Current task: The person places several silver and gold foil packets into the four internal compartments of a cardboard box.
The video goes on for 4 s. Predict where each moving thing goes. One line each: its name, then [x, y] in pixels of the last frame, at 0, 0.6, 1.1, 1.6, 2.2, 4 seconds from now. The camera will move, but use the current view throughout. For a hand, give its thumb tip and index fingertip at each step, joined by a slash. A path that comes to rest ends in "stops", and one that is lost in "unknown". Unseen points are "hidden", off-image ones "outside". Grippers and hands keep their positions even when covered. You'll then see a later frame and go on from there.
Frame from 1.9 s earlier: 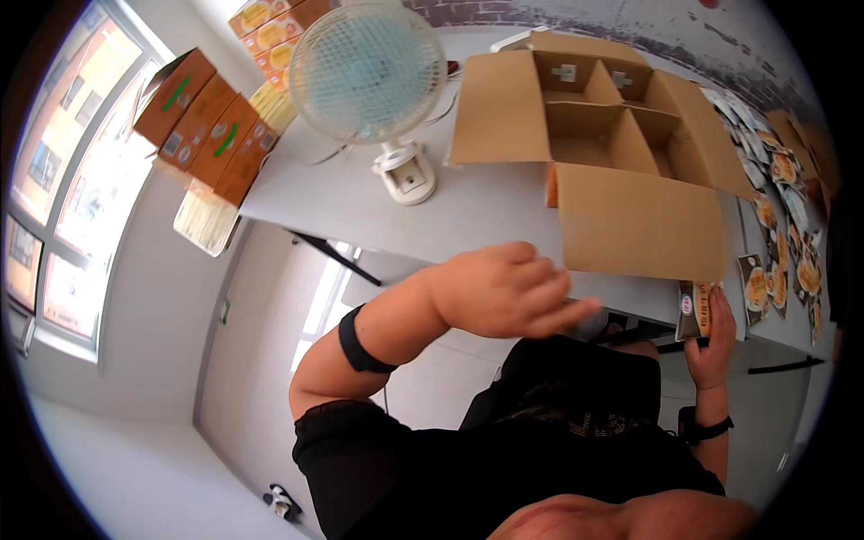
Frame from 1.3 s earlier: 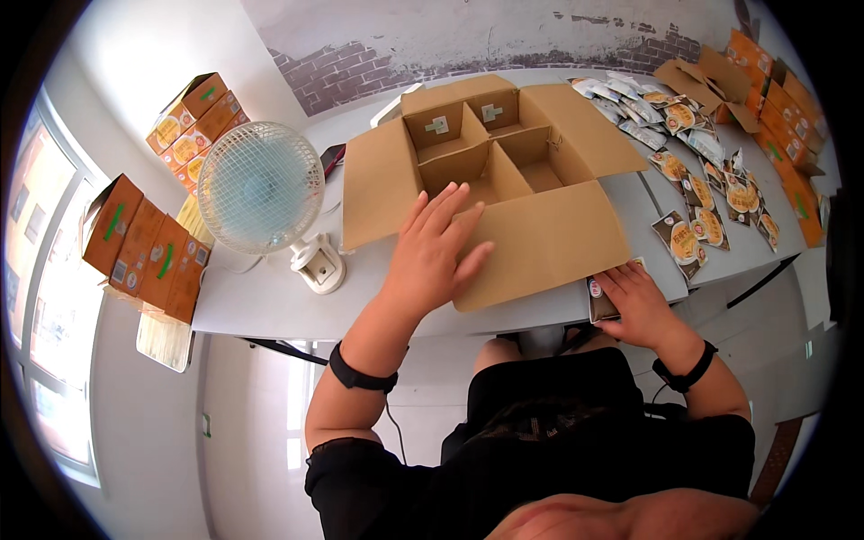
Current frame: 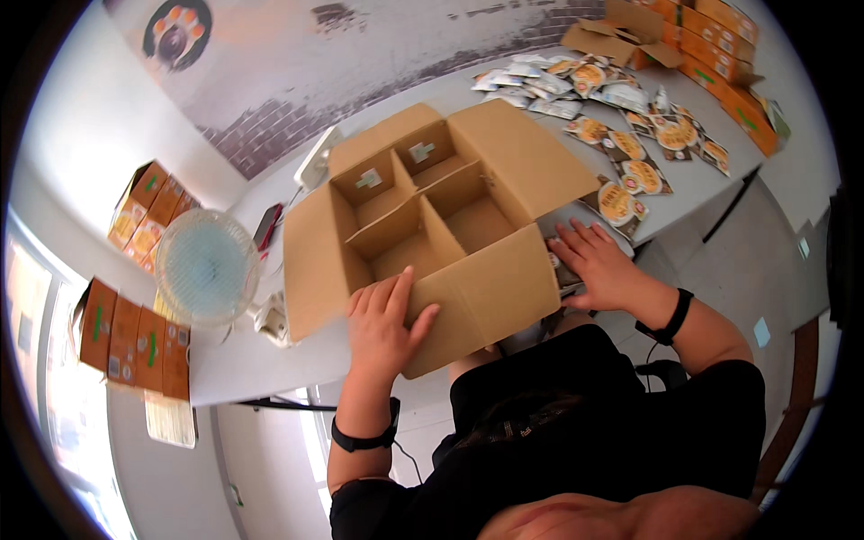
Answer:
silver and gold foil packet: [572, 259] [567, 269] [565, 264] [563, 262] [571, 273] [449, 172]
left hand: [430, 309]/[407, 269] [392, 327]/[367, 294] [386, 323]/[359, 293] [381, 325]/[355, 295] [383, 327]/[362, 297] [393, 320]/[375, 292]
right hand: [570, 301]/[555, 241] [560, 305]/[551, 246] [556, 302]/[550, 244] [553, 305]/[547, 244] [573, 298]/[552, 260] [456, 200]/[439, 176]

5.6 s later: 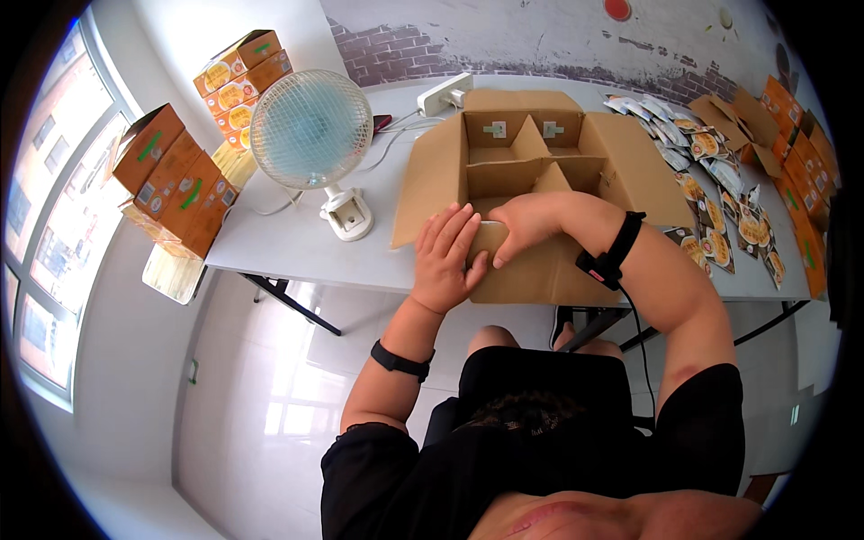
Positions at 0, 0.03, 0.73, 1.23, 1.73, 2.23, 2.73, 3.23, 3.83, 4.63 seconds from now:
silver and gold foil packet: [489, 224] [487, 223] [498, 224] [506, 225] [504, 224] [502, 224] [515, 224] stops
silver and gold foil packet: [691, 251] [691, 251] [691, 251] [691, 251] [691, 251] [665, 258] [641, 258] [640, 262] stops
left hand: [480, 253]/[477, 216] [480, 252]/[477, 215] [531, 212]/[502, 207] [532, 233]/[510, 218] [523, 237]/[490, 229] [519, 236]/[490, 227] [535, 236]/[493, 235] stops
right hand: [500, 271]/[498, 235] [500, 270]/[498, 235] [495, 270]/[480, 250] [518, 256]/[520, 232] [706, 239]/[709, 231] [655, 278]/[666, 243] [634, 279]/[639, 245] [633, 277]/[637, 238] [636, 278]/[649, 242] [637, 276]/[650, 243]

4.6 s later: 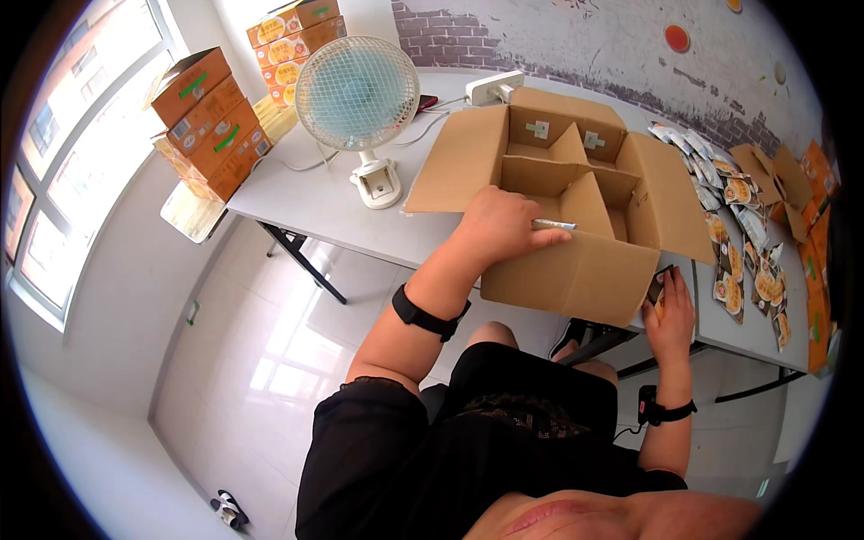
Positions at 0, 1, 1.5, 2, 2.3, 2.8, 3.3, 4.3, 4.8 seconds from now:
silver and gold foil packet: [545, 224] [545, 223] [543, 225] [541, 225] [542, 224] [544, 224] [541, 224] [520, 219] hidden
silver and gold foil packet: [659, 294] [647, 309] [640, 317] [643, 319] [677, 307] [727, 275] [594, 172] [534, 209] [543, 212]
left hand: [563, 239]/[525, 228] [564, 239]/[522, 228] [562, 240]/[519, 228] [556, 239]/[523, 223] [556, 239]/[523, 224] [559, 239]/[523, 226] [555, 238]/[525, 222] [547, 239]/[530, 187] [541, 247]/[521, 218]
right hand: [650, 304]/[669, 273] [636, 318]/[648, 278] [624, 341]/[644, 287] [643, 337]/[644, 297] [682, 331]/[692, 308] [731, 299]/[732, 280] [599, 196]/[598, 171] [526, 218]/[519, 213] [521, 216]/[537, 231]

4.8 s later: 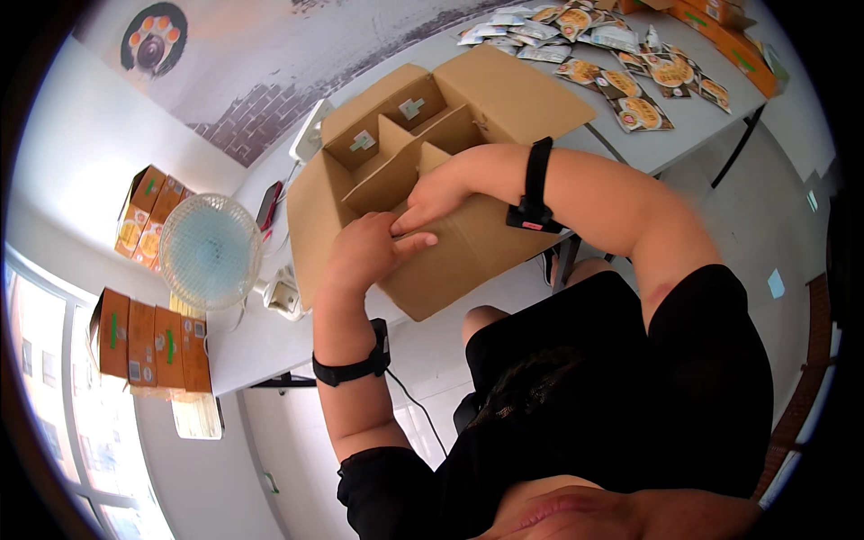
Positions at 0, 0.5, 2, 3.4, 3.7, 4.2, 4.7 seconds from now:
silver and gold foil packet: hidden hidden [413, 226] [395, 237] stops
silver and gold foil packet: [640, 113] [640, 113] [634, 135] [562, 183] [565, 192] [570, 187] [572, 178]
left hand: [433, 244]/[402, 232] [434, 257]/[413, 221] [439, 255]/[410, 223] [462, 262]/[451, 220] [582, 298]/[595, 260] [612, 236]/[591, 172] [598, 215]/[582, 159]
right hand: [395, 236]/[426, 227] [404, 229]/[422, 217] [616, 143]/[629, 120] [555, 195]/[557, 171] [564, 204]/[563, 164] [583, 196]/[572, 162] [589, 195]/[574, 160]

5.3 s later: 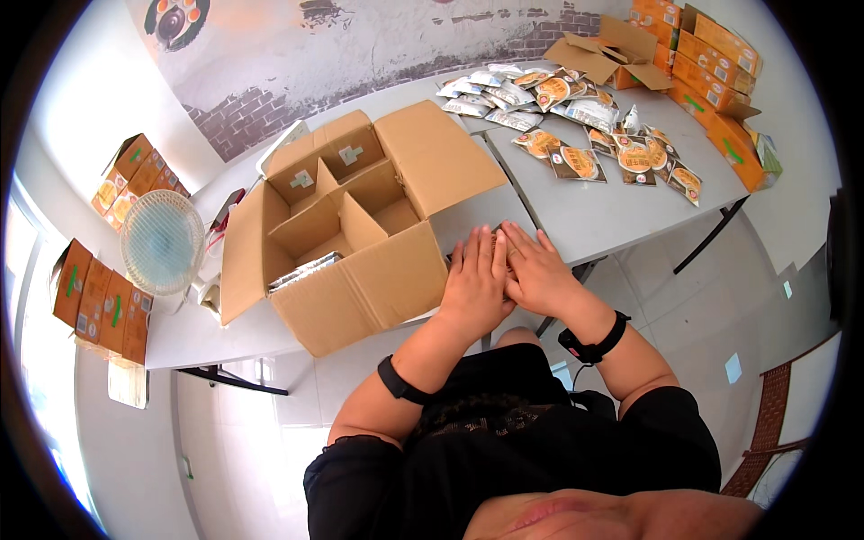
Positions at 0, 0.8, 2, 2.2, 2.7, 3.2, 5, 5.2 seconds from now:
silver and gold foil packet: [499, 252] [491, 255] [490, 252] [492, 256] [488, 263] [485, 267] [484, 260] [485, 260]
left hand: [509, 295]/[498, 235] [501, 289]/[501, 243] [495, 290]/[496, 245] [494, 297]/[492, 251] [482, 321]/[478, 270] [485, 308]/[483, 253] [482, 295]/[482, 240] [481, 297]/[482, 241]
right hand: [503, 276]/[501, 232] [516, 310]/[517, 254] [507, 304]/[499, 237] [502, 310]/[504, 243] [503, 306]/[502, 239] [492, 310]/[482, 238] [487, 307]/[491, 230] [489, 307]/[492, 231]

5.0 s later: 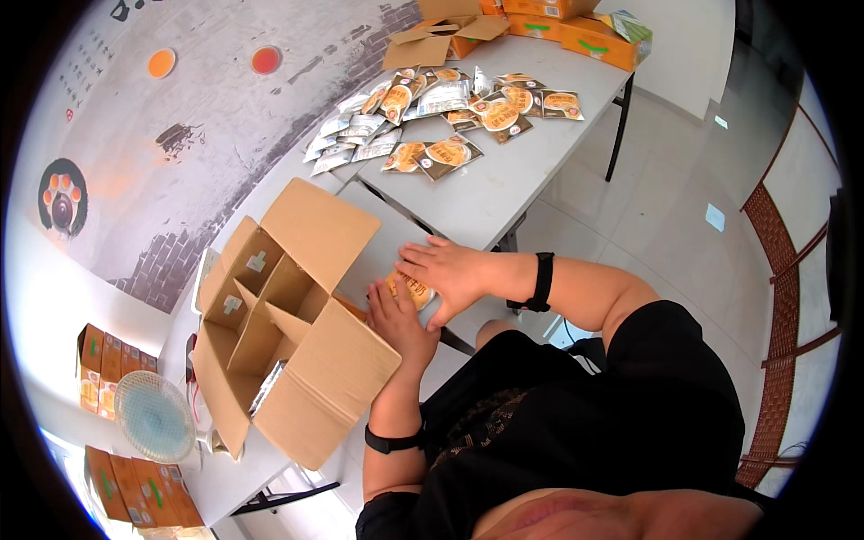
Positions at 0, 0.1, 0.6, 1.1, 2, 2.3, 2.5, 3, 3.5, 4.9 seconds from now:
silver and gold foil packet: [410, 290] [411, 290] [434, 322] [455, 337] [356, 385] [279, 362] [254, 358] [262, 355] [273, 358] [280, 355]
left hand: [429, 319]/[398, 276] [429, 320]/[398, 276] [430, 346]/[422, 313] [457, 370]/[458, 342] [378, 422]/[367, 408] [283, 398]/[261, 380] [250, 385]/[235, 367] [249, 373]/[246, 362] [292, 389]/[259, 354] [306, 399]/[266, 349]
right hand: [436, 328]/[401, 261] [437, 328]/[402, 262] [459, 328]/[427, 296] [488, 337]/[453, 318] [404, 361]/[342, 360] [305, 357]/[267, 342] [274, 352]/[252, 341] [278, 349]/[273, 339] [286, 359]/[291, 346] [293, 340]/[309, 330]

